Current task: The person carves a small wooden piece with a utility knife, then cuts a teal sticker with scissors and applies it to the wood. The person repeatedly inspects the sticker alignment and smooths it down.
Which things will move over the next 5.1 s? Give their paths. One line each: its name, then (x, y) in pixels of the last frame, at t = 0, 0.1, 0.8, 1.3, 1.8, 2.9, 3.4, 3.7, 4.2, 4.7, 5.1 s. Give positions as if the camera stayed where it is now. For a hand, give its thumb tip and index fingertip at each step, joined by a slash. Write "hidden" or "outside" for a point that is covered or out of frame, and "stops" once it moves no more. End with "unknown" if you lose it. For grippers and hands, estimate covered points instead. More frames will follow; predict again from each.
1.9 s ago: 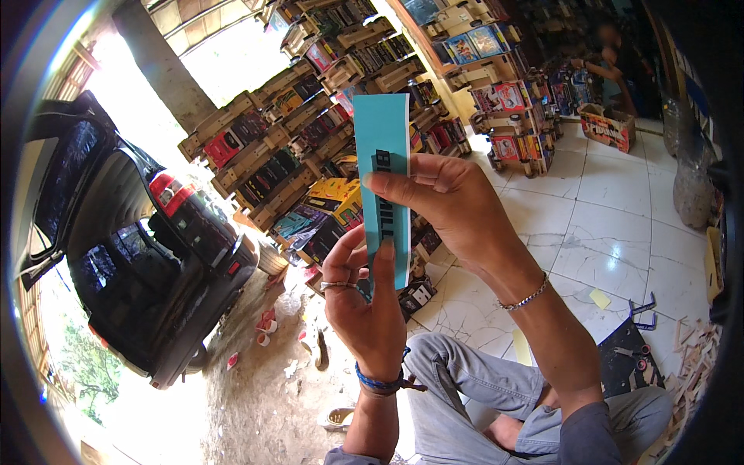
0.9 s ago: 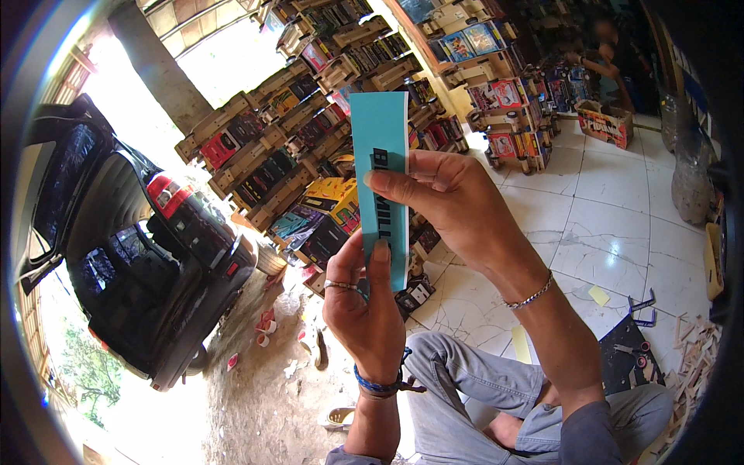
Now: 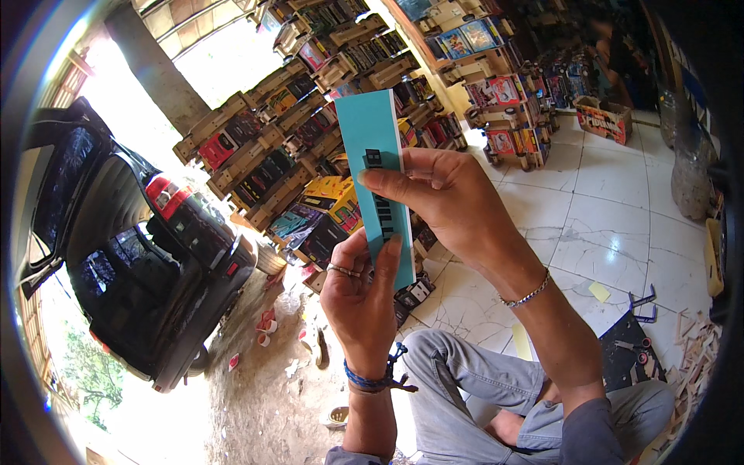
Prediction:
left hand: (392, 247)/(374, 224) (393, 248)/(373, 224) (396, 246)/(375, 228) (396, 249)/(377, 229) (401, 247)/(386, 220) (411, 243)/(404, 229) (411, 243)/(403, 227) (408, 245)/(399, 226) (399, 242)/(390, 225) stops
right hand: (370, 185)/(363, 177) (370, 186)/(362, 177) (371, 180)/(364, 179) (372, 185)/(366, 182) (377, 180)/(371, 176) (378, 187)/(372, 179) (377, 186)/(374, 180) (377, 185)/(372, 183) (370, 216)/(370, 194) (369, 209)/(370, 194) (367, 196)/(371, 193)

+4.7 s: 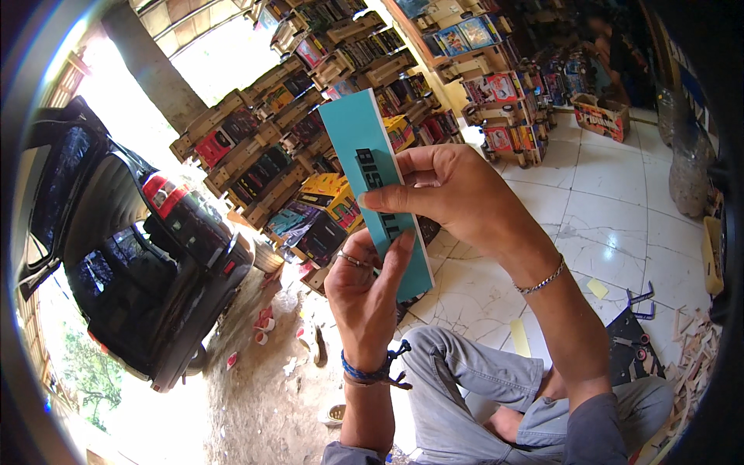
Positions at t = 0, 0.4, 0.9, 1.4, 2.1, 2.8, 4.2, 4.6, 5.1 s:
wooden piece with teal lettered sticker: (378, 195) (378, 193) (384, 188) (369, 163) (480, 191) (578, 371) (574, 347) (556, 331) (608, 356)
red utility knife: hidden hidden hidden hidden hidden (636, 384) (639, 344) (649, 374) (635, 386)
scissors with pink and black handles: (635, 343) (635, 343) (635, 343) (635, 343) (635, 343) (635, 343) (632, 343) (644, 367) (644, 370)
left hand: (402, 242)/(394, 227) (401, 237)/(394, 222) (339, 235)/(382, 215) (406, 241)/(363, 203) (505, 253)/(496, 225) (574, 361)/(586, 353) (576, 335)/(580, 324) (554, 325)/(558, 316) (609, 358)/(616, 350)
right hand: (368, 205)/(369, 189) (365, 191)/(369, 188) (366, 176)/(376, 178) (357, 165)/(362, 155) (496, 224)/(499, 217) (628, 388)/(640, 381) (630, 350)/(641, 345) (638, 374)/(649, 378) (630, 393)/(640, 386)

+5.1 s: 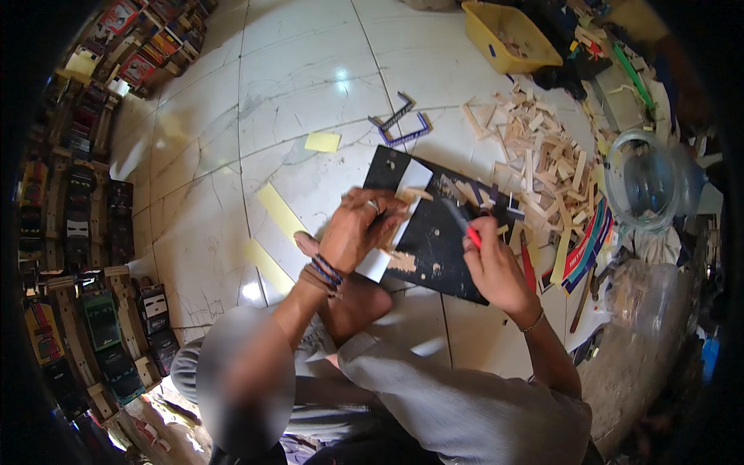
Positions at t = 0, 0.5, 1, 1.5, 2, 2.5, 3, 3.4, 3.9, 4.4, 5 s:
wooden piece with teal lettered sticker: (395, 221) (391, 221) (381, 219) (379, 220) (378, 215) (374, 211) (373, 209) (375, 211) (377, 212) (386, 220) (389, 202)
red utility knife: (468, 230) (413, 265) (406, 263) (404, 262) (403, 255) (401, 250) (399, 249) (400, 250) (412, 251) (468, 251) (452, 224)
left hand: (400, 222)/(402, 207) (374, 243)/(389, 227) (367, 245)/(376, 224) (363, 244)/(373, 223) (362, 238)/(373, 216) (358, 233)/(370, 212) (356, 233)/(369, 210) (359, 232)/(372, 210) (360, 235)/(373, 212) (397, 195)/(416, 172) (375, 223)/(361, 209)
right hand: (468, 242)/(476, 227) (427, 281)/(418, 256) (425, 286)/(412, 257) (426, 287)/(411, 257) (419, 278)/(412, 255) (416, 273)/(408, 249) (407, 271)/(405, 251) (415, 268)/(406, 251) (425, 273)/(421, 250) (456, 266)/(474, 242) (450, 234)/(454, 207)

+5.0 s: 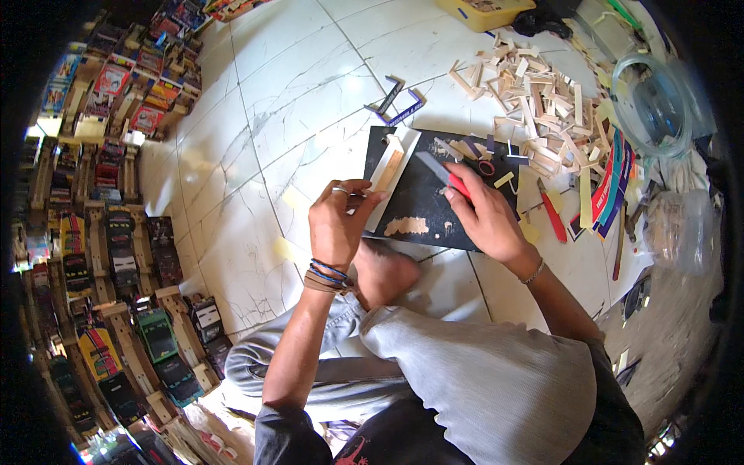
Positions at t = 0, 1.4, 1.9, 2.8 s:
wooden piece with teal lettered sticker: (389, 174) (404, 181) stops
red utility knife: (451, 180) (418, 208) (415, 207) (432, 149)
left hand: (381, 196)/(367, 185) (391, 197)/(401, 185) (391, 200)/(408, 177) (394, 203)/(410, 178)
right hand: (451, 191)/(450, 165) (451, 227)/(425, 202) (468, 226)/(418, 200) (465, 167)/(439, 143)

